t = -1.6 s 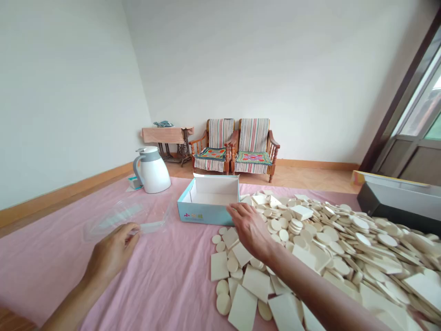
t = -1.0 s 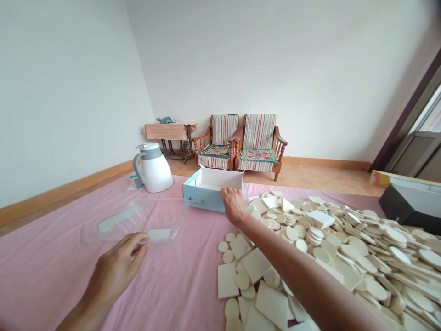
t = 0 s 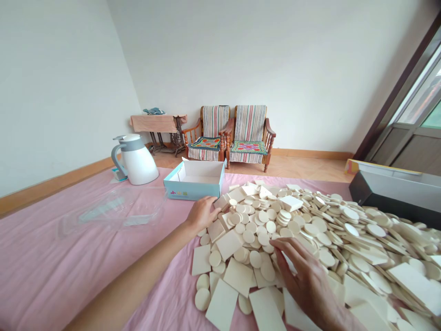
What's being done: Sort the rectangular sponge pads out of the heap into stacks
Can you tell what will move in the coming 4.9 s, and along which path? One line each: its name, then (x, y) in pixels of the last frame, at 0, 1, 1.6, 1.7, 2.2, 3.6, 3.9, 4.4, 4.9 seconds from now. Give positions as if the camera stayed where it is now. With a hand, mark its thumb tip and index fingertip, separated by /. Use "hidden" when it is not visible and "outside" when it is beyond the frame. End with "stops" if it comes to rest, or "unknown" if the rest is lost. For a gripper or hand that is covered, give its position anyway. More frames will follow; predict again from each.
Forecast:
small white ball: hidden hidden (203, 211) (203, 211) (203, 211) (201, 214) (200, 218) (192, 221) hidden
cream rectangular sponge pad: (221, 201) (224, 204) (177, 232) (173, 237) (163, 247) stops
cream rectangular sponge pad: (201, 259) (201, 259) (201, 259) (201, 259) (202, 261) hidden (171, 244) stops
left hand: (219, 209)/(220, 200) (229, 209)/(223, 204) (182, 233)/(178, 219) (177, 240)/(173, 226) (204, 280)/(209, 243) (200, 216)/(207, 218) (203, 217)/(206, 214) (200, 221)/(200, 216) unknown
right hand: (279, 254)/(270, 247) (288, 253)/(279, 246) (289, 255)/(280, 246) (287, 256)/(277, 246) (283, 254)/(273, 246) (288, 255)/(279, 248) stops

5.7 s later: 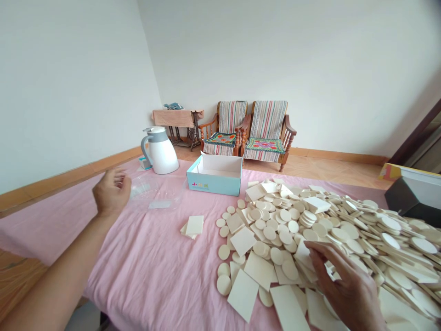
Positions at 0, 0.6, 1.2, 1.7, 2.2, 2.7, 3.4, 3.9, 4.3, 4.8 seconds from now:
cream rectangular sponge pad: (195, 225) (195, 224) (205, 226) (203, 227) (202, 229) (202, 229) (202, 229) (202, 229) hidden hidden
cream rectangular sponge pad: (317, 204) (317, 204) (317, 204) (317, 204) (311, 198) (308, 200) (264, 230) (206, 216) (202, 224) (201, 224)
left hand: (127, 178)/(124, 170) (193, 239)/(204, 218) (204, 239)/(206, 226) (203, 240)/(209, 223) (200, 240)/(209, 224) (199, 243)/(211, 213) (264, 229)/(260, 224) (205, 214)/(205, 212) (202, 222)/(198, 216) (205, 240)/(211, 215)
right hand: (314, 256)/(306, 247) (321, 255)/(312, 247) (324, 252)/(314, 245) (327, 231)/(320, 221) (305, 205)/(316, 191) (306, 209)/(311, 196) (264, 245)/(260, 206) (296, 237)/(291, 224) (298, 237)/(292, 228) (300, 239)/(292, 230)

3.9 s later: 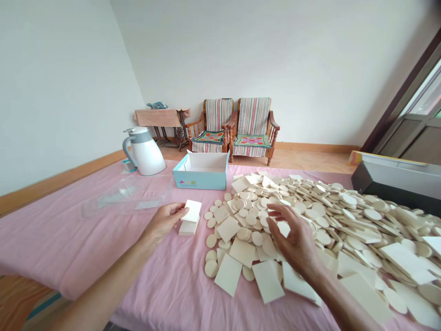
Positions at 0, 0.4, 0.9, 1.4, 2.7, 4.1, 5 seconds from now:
cream rectangular sponge pad: (192, 211) (189, 219) (188, 219) (188, 218) hidden hidden hidden
cream rectangular sponge pad: (221, 215) (221, 215) (221, 215) (221, 215) (222, 213) (189, 221) (188, 218)
left hand: (191, 208)/(191, 207) (189, 216)/(186, 212) (193, 233)/(197, 210) (191, 232)/(197, 208) (226, 220)/(228, 209) (192, 235)/(203, 214) (196, 236)/(209, 204)
right hand: (270, 219)/(267, 209) (272, 219)/(268, 211) (274, 220)/(268, 213) (274, 220)/(269, 215) (278, 219)/(273, 216) (275, 221)/(271, 218) (267, 227)/(260, 224)

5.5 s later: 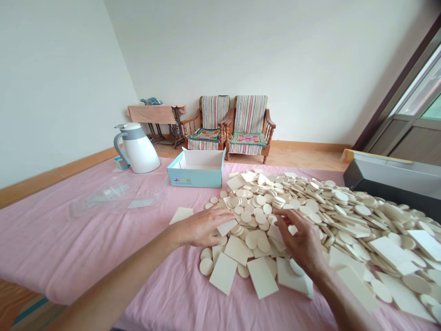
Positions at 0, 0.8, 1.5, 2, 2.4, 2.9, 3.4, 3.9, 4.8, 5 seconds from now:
cream rectangular sponge pad: (226, 226) (220, 225) (194, 197) (192, 200) (192, 200) (192, 200) (192, 200) (192, 200) hidden hidden
cream rectangular sponge pad: (236, 182) (236, 182) (236, 182) (236, 182) (239, 180) (233, 179) (227, 177) (219, 174) (193, 198) (191, 200)
left hand: (220, 241)/(239, 221) (218, 237)/(229, 217) (193, 206)/(197, 195) (211, 190)/(217, 187) (241, 187)/(236, 183) (240, 180)/(248, 170) (256, 181)/(255, 177) (212, 184)/(218, 172) (191, 209)/(196, 195) (196, 194)/(201, 183)

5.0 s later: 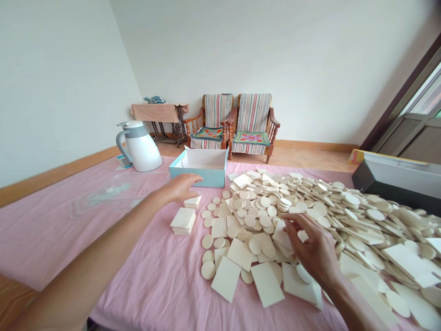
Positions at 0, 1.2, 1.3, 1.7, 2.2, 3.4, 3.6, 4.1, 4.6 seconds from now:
cream rectangular sponge pad: (226, 279) (226, 279) (226, 279) (226, 284) (227, 288) (194, 194) (194, 194) (193, 196) hidden
cream rectangular sponge pad: (267, 284) (251, 265) (237, 269) (226, 273) (226, 276) (194, 192) (194, 192) (192, 194) (199, 194)
left hand: (198, 194)/(203, 183) (222, 309)/(232, 256) (219, 300)/(226, 257) (216, 292)/(218, 283) (222, 280)/(224, 283) (192, 188)/(190, 193) (192, 189)/(190, 193) (191, 190)/(185, 192) (202, 195)/(197, 190)
right hand: (288, 223)/(282, 219) (253, 283)/(253, 256) (236, 284)/(240, 259) (230, 297)/(231, 275) (234, 304)/(231, 282) (247, 246)/(243, 235) (246, 247)/(241, 236) stops

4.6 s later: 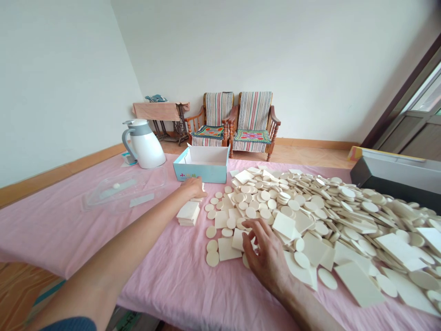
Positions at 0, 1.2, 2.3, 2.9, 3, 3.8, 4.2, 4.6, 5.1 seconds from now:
cream rectangular sponge pad: (229, 248) (231, 249) (241, 236) (246, 228) (247, 232) (193, 185) (193, 187) (192, 187) hidden
cream rectangular sponge pad: (284, 225) (284, 225) (250, 235) (253, 230) (249, 230) (193, 182) (193, 184) (192, 184) (196, 187)
left hand: (205, 189)/(200, 185) (227, 265)/(227, 244) (239, 248)/(246, 231) (235, 230)/(238, 224) (242, 230)/(243, 227) (194, 182)/(190, 188) (192, 185)/(188, 191) (188, 189)/(191, 182) (194, 201)/(205, 179)
right hand: (248, 236)/(242, 227) (279, 230)/(280, 214) (241, 239)/(249, 229) (242, 240)/(250, 218) (242, 241)/(245, 217) (259, 225)/(256, 216) stops

